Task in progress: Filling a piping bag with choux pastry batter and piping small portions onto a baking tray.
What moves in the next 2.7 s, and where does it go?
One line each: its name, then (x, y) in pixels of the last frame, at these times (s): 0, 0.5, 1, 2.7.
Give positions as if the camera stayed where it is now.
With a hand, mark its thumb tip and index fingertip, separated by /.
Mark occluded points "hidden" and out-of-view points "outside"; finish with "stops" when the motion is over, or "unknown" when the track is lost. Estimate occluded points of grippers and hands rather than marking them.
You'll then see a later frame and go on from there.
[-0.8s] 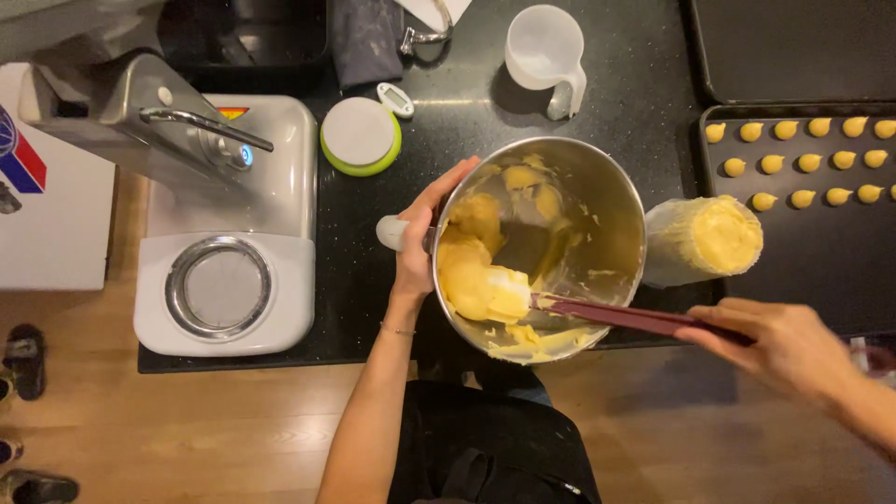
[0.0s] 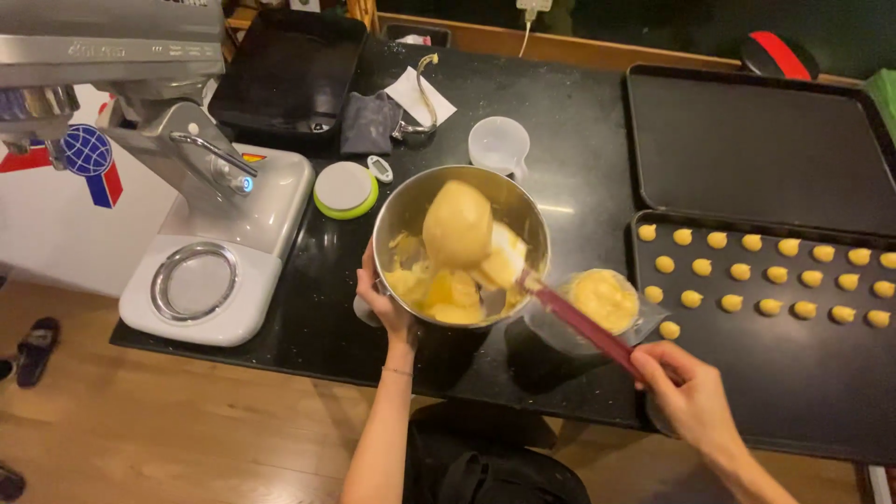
spatula with maroon handle: (564, 311) (623, 216) (646, 201) hidden
clear piping bag in a tall cup: (591, 311) (591, 311) (569, 336) (585, 339)
left hand: (359, 267)/(380, 233) (574, 353)/(540, 312) (617, 373)/(558, 313) (586, 376)/(559, 304)
right hand: (639, 361)/(630, 360) (732, 258)/(718, 260) (737, 277)/(736, 256) unknown

